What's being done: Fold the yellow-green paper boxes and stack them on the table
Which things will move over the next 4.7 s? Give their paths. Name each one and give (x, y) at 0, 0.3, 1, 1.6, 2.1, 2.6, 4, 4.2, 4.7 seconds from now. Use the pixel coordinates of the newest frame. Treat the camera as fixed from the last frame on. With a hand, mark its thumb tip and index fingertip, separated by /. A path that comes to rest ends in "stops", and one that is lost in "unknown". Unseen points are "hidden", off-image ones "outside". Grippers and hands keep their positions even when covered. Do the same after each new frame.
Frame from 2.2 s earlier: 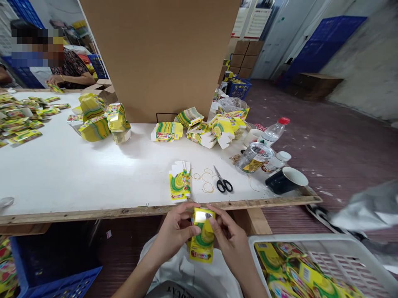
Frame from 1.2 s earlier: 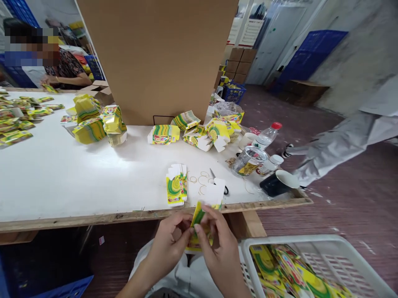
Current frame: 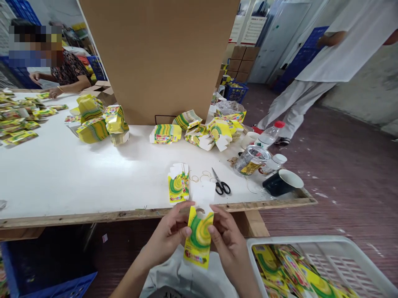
yellow-green paper box: (200, 234) (200, 247) (200, 238) (207, 240) hidden hidden hidden hidden hidden
yellow-green paper box: (178, 185) (178, 185) (178, 185) (178, 185) (176, 183) (206, 229) (200, 234) (200, 235) (206, 242)
left hand: (195, 230)/(194, 206) (198, 242)/(193, 207) (198, 231)/(200, 210) (209, 236)/(206, 214) (169, 191)/(166, 179) (207, 235)/(215, 225) (199, 233)/(200, 212) (198, 233)/(201, 209) (209, 243)/(208, 213)
right hand: (211, 225)/(209, 209) (212, 222)/(209, 225) (206, 223)/(205, 211) (212, 220)/(209, 212) (244, 230)/(245, 223) (211, 221)/(214, 214) (219, 221)/(207, 216) (205, 222)/(204, 209) (212, 220)/(207, 212)

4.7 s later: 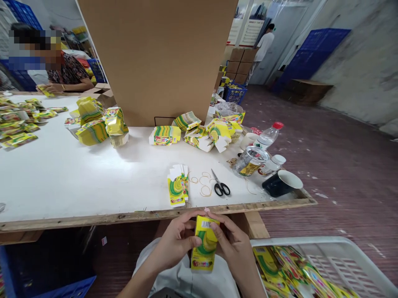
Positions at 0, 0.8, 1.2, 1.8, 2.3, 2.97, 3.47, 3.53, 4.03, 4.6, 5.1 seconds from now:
yellow-green paper box: (178, 186) (183, 190) (202, 247) (203, 232) (203, 252) (200, 240) (202, 242) (204, 242) hidden hidden hidden
yellow-green paper box: hidden hidden (178, 186) (178, 186) (178, 186) (178, 186) (178, 186) (178, 186) (176, 185) (199, 252) (203, 231)
left hand: (208, 245)/(207, 215) (179, 202)/(181, 196) (207, 240)/(218, 232) (197, 228)/(192, 202) (201, 244)/(201, 214) (201, 233)/(200, 210) (204, 235)/(201, 212) (206, 235)/(204, 212) (169, 192)/(170, 185) (202, 239)/(215, 234) (198, 227)/(194, 207)
right hand: (211, 221)/(206, 214) (215, 224)/(214, 206) (208, 225)/(209, 216) (212, 224)/(213, 209) (220, 225)/(214, 216) (201, 227)/(204, 215) (210, 223)/(207, 214) (214, 224)/(211, 215) (242, 235)/(242, 233) (207, 228)/(210, 221) (211, 226)/(214, 213)

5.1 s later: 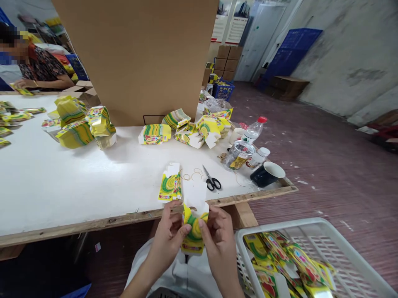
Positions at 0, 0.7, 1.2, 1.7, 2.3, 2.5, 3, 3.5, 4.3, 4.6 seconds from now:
yellow-green paper box: (195, 226) (194, 240) (195, 242) hidden hidden hidden hidden hidden hidden hidden
yellow-green paper box: (170, 184) (170, 184) (170, 184) (170, 184) (196, 246) (194, 243) (194, 240) (185, 238) (186, 228) (187, 229)
left hand: (190, 223)/(186, 204) (194, 237)/(195, 214) (198, 239)/(196, 213) (163, 190)/(162, 183) (198, 240)/(209, 230) (198, 237)/(210, 226) (199, 243)/(209, 217) (191, 230)/(199, 218) (188, 221)/(194, 210) (191, 226)/(196, 209)
right hand: (203, 221)/(205, 208) (209, 226)/(198, 217) (198, 222)/(196, 211) (241, 227)/(244, 220) (200, 223)/(202, 213) (200, 225)/(201, 216) (200, 227)/(197, 222) (201, 227)/(200, 215) (193, 221)/(188, 227) (192, 221)/(187, 223)

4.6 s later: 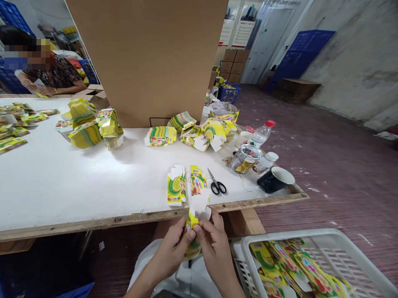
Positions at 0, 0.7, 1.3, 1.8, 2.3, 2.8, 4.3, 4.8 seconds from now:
yellow-green paper box: (193, 233) (194, 230) (196, 246) (198, 243) (301, 262) hidden hidden hidden
yellow-green paper box: (198, 183) (198, 183) (198, 183) (198, 183) (198, 181) (203, 179) (192, 242) (196, 239)
left hand: (197, 230)/(201, 213) (189, 228)/(180, 201) (196, 240)/(194, 209) (198, 239)/(196, 212) (206, 198)/(202, 182) (207, 185)/(205, 173) (194, 220)/(200, 217) (193, 235)/(190, 206)
right hand: (197, 225)/(192, 227) (205, 227)/(206, 209) (212, 224)/(207, 210) (200, 225)/(200, 214) (271, 248)/(278, 237) (223, 232)/(221, 226) (202, 224)/(206, 208) (206, 227)/(205, 210)

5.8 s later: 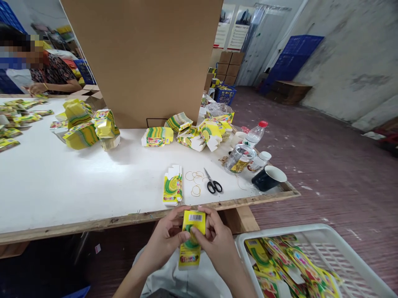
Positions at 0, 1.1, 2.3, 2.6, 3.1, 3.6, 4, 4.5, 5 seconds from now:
yellow-green paper box: (173, 186) (174, 185) (198, 232) (201, 256) (196, 238) (202, 242) (287, 252) hidden hidden
yellow-green paper box: hidden hidden (173, 187) (173, 187) (173, 187) (173, 187) (174, 186) (178, 188) (195, 240)
left hand: (193, 234)/(192, 208) (167, 194)/(168, 192) (195, 231)/(190, 203) (199, 250)/(196, 218) (195, 235)/(198, 214) (202, 237)/(200, 213) (179, 198)/(174, 186) (171, 198)/(173, 198) (199, 234)/(210, 225)
right hand: (196, 225)/(197, 211) (212, 223)/(208, 213) (208, 225)/(210, 207) (211, 227)/(206, 234) (202, 227)/(201, 211) (208, 222)/(205, 213) (261, 237)/(262, 234) (212, 221)/(210, 208) (203, 224)/(204, 215)

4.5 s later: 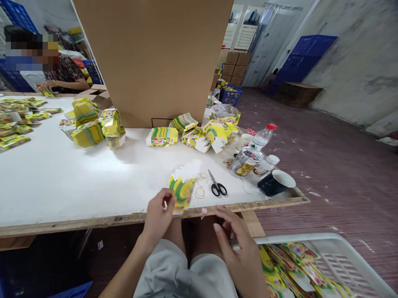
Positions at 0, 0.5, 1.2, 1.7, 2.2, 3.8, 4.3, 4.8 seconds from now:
yellow-green paper box: (183, 190) (201, 245) (202, 231) (205, 247) (202, 240) hidden hidden hidden
yellow-green paper box: hidden (177, 188) (177, 188) (177, 188) (177, 188) (203, 243) (206, 230) (207, 250)
left hand: (175, 199)/(177, 199) (205, 238)/(215, 230) (199, 229)/(195, 203) (203, 242)/(204, 215) (202, 235)/(204, 211) (207, 237)/(218, 235) (204, 229)/(197, 204) (207, 251)/(203, 212)
right hand: (217, 225)/(215, 212) (208, 228)/(210, 219) (213, 225)/(214, 208) (223, 227)/(215, 218) (206, 225)/(207, 214) (212, 230)/(215, 224) (215, 225)/(218, 211) (220, 229)/(218, 225)

